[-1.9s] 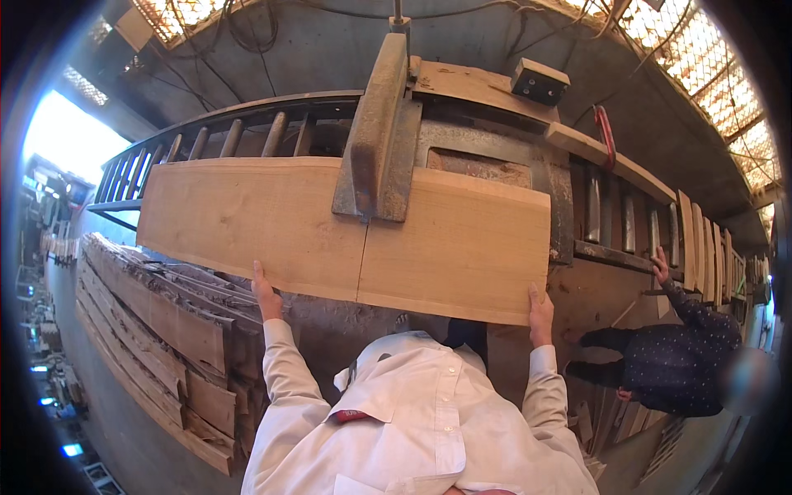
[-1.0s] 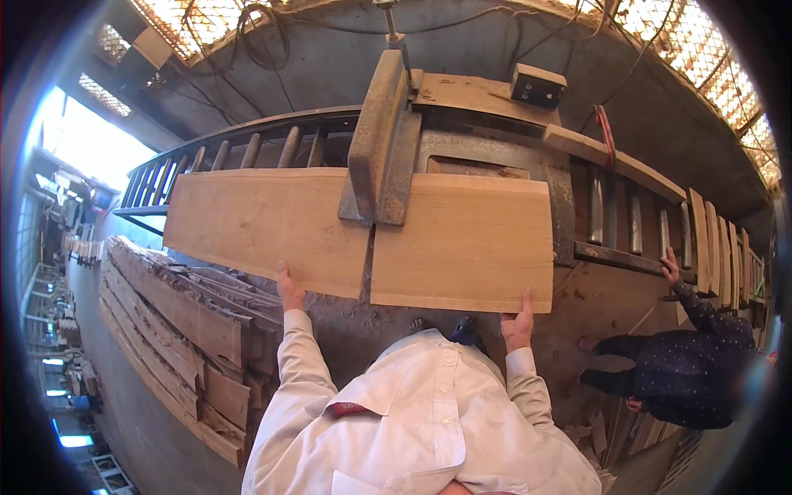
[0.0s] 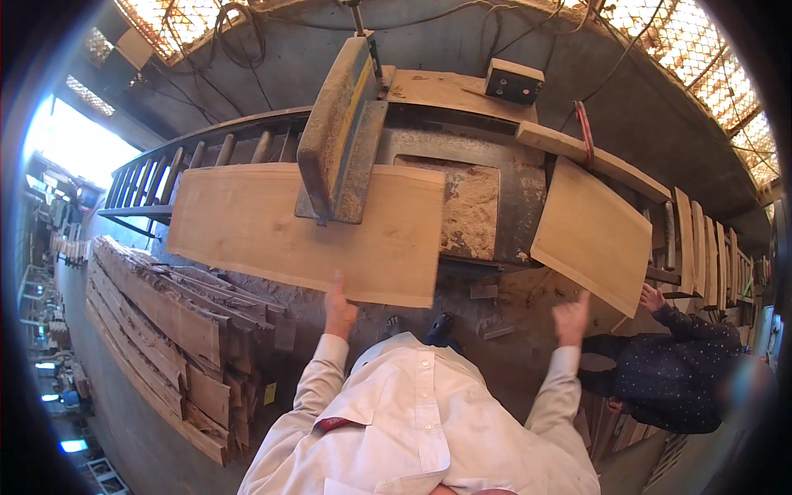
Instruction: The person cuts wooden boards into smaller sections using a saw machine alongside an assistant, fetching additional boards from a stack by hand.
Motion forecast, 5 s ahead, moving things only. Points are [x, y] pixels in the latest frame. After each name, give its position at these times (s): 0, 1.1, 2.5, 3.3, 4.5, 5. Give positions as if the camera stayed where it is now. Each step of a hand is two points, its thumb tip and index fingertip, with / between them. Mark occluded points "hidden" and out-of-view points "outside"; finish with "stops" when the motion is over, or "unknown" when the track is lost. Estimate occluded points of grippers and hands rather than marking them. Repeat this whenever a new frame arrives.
long wooden board: [303, 235] [375, 203] [392, 187] [367, 188] [356, 184] [372, 186]
left hand: [339, 274]/[346, 270] [266, 240]/[275, 238] [275, 213]/[285, 213] [273, 216]/[287, 219] [279, 216]/[293, 218] [269, 214]/[280, 216]
right hand: [584, 305]/[575, 304] [528, 268]/[521, 276] [526, 245]/[546, 239] [529, 247]/[547, 240] [534, 247]/[551, 242] [529, 245]/[545, 238]

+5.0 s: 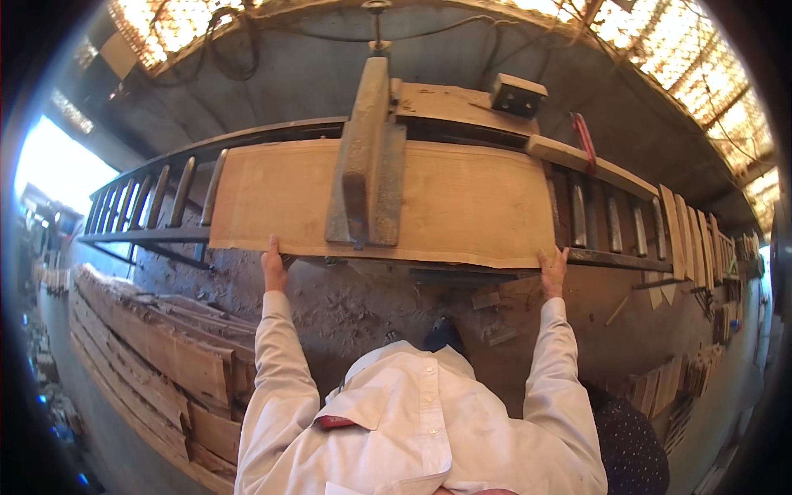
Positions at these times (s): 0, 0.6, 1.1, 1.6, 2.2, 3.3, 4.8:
long wooden board: [390, 204] [374, 202] [376, 231] [361, 295] [350, 274] [373, 319] [376, 242]
left hand: [275, 238]/[286, 239] [275, 236]/[284, 235] [276, 264]/[285, 260] [229, 314]/[237, 307] [197, 285]/[211, 268] [198, 277]/[204, 279] [242, 268]/[248, 266]
right hand: [542, 253]/[553, 244] [545, 254]/[556, 247] [550, 273]/[558, 267] [587, 340]/[588, 328] [614, 315]/[607, 287] [584, 284]/[588, 280] [554, 267]/[549, 275]

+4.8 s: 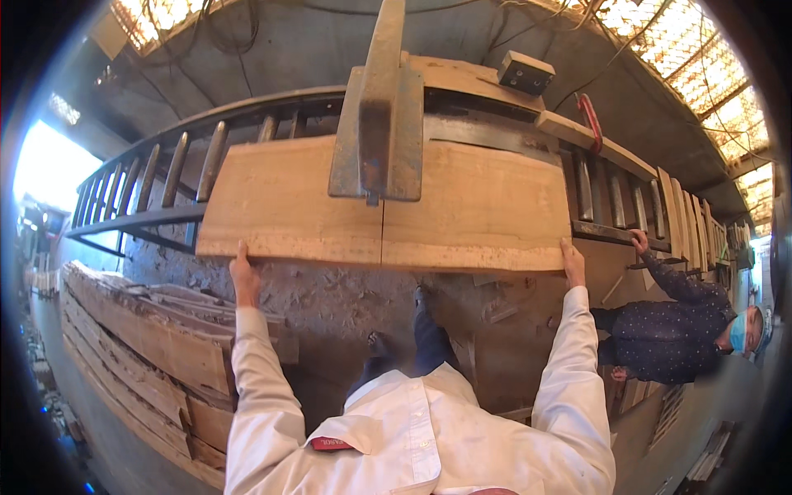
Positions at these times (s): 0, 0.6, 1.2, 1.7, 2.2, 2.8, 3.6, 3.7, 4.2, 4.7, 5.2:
long wooden board: [386, 210] [382, 200] [378, 212] [381, 209] [378, 207] [405, 203] [394, 207] [395, 206] [396, 207] [281, 193] [282, 193]
left hand: [238, 243]/[244, 241] [243, 223]/[246, 224] [228, 220]/[231, 216] [231, 216]/[234, 212] [232, 225]/[231, 223] [234, 231]/[240, 231] [235, 239]/[242, 243] [235, 239]/[242, 243] [237, 239]/[245, 246] [250, 232]/[259, 238] [260, 225]/[264, 228]
right hand: [564, 239]/[558, 247] [572, 229]/[574, 236] [577, 230]/[574, 225] [576, 232]/[573, 228] [566, 236]/[563, 231] [557, 240]/[561, 231] [561, 241]/[564, 233] [563, 243]/[565, 235] [569, 246]/[571, 242] [572, 249]/[573, 246] [535, 247]/[524, 243]

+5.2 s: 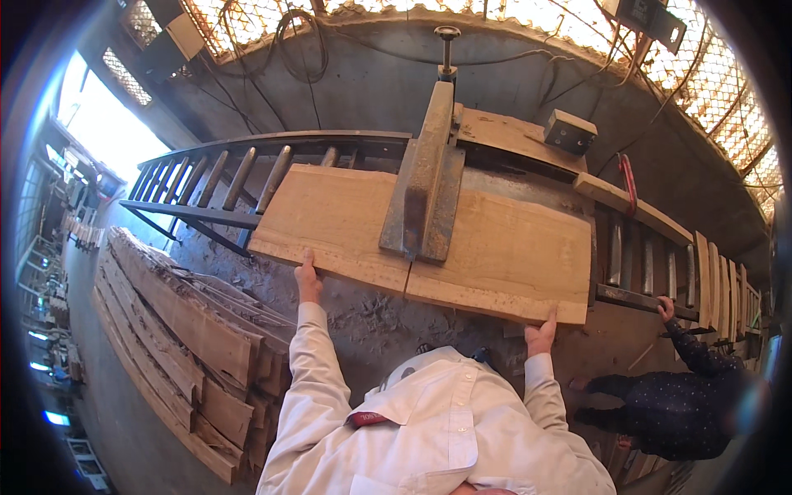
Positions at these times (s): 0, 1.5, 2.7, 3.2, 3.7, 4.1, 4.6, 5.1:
long wooden board: [334, 225] [449, 243] [505, 223] [510, 222] [505, 222] [502, 224] [510, 221] [509, 221]
short wooden board section: [507, 256] [608, 284] [662, 351] hidden hidden hidden hidden hidden
left hand: [310, 249]/[314, 253] [424, 288]/[420, 291] [466, 252]/[464, 264] [480, 260]/[478, 265] [485, 256]/[483, 268] [494, 261]/[494, 272] stops
right hand: [558, 306]/[549, 302] [647, 322]/[642, 325] [545, 288]/[563, 264] [546, 290]/[565, 256] stops

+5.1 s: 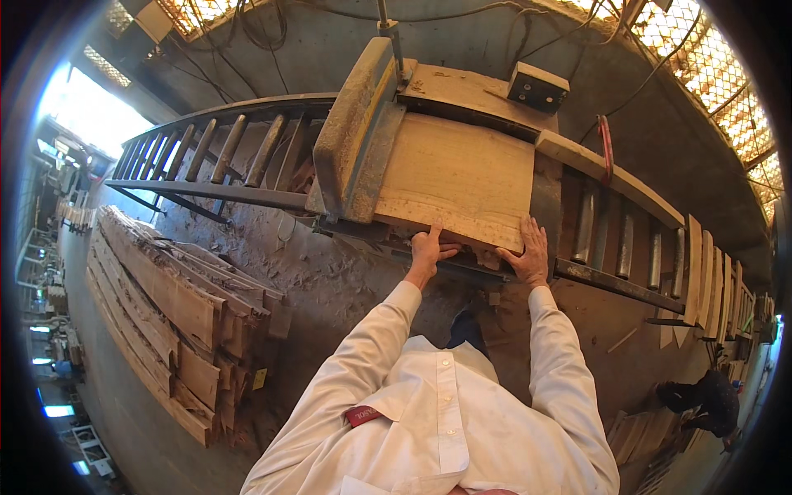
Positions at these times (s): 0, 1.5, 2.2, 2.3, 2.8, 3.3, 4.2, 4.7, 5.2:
long wooden board: [454, 179] [456, 185] [434, 261] [435, 264] [475, 276] [491, 174] [509, 196] [465, 227] [436, 227]
left hand: [439, 222]/[444, 233] [428, 216]/[425, 219] [432, 305]/[437, 301] [431, 310]/[438, 306] [499, 340]/[498, 330] [444, 210]/[437, 206] [426, 217]/[429, 212] [367, 239]/[368, 235] [339, 253]/[346, 249]
right hand: [499, 252]/[524, 218] [499, 254]/[524, 219] [518, 333]/[529, 305] [528, 339]/[532, 316] [595, 327]/[603, 305] [634, 204]/[629, 188] [614, 215]/[597, 215] [549, 229]/[536, 234] [517, 211]/[509, 219]

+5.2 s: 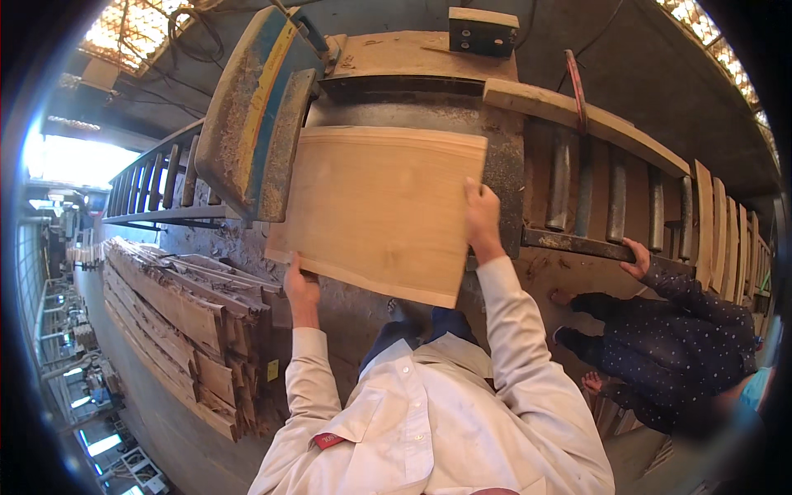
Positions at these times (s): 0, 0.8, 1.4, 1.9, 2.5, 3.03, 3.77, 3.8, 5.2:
long wooden board: [381, 210] [385, 190] [401, 185] [398, 184] [407, 183] [397, 191] [408, 185] [406, 185] [450, 190]
left hand: [293, 252]/[302, 246] [359, 242]/[371, 237] [381, 230]/[396, 236] [378, 228]/[397, 241] [384, 224]/[399, 243] [388, 225]/[402, 234] [381, 235]/[395, 229] [382, 235]/[395, 228] [416, 272]/[432, 280]
right hand: [470, 179]/[465, 189] [475, 180]/[495, 160] [479, 181]/[500, 156] stops

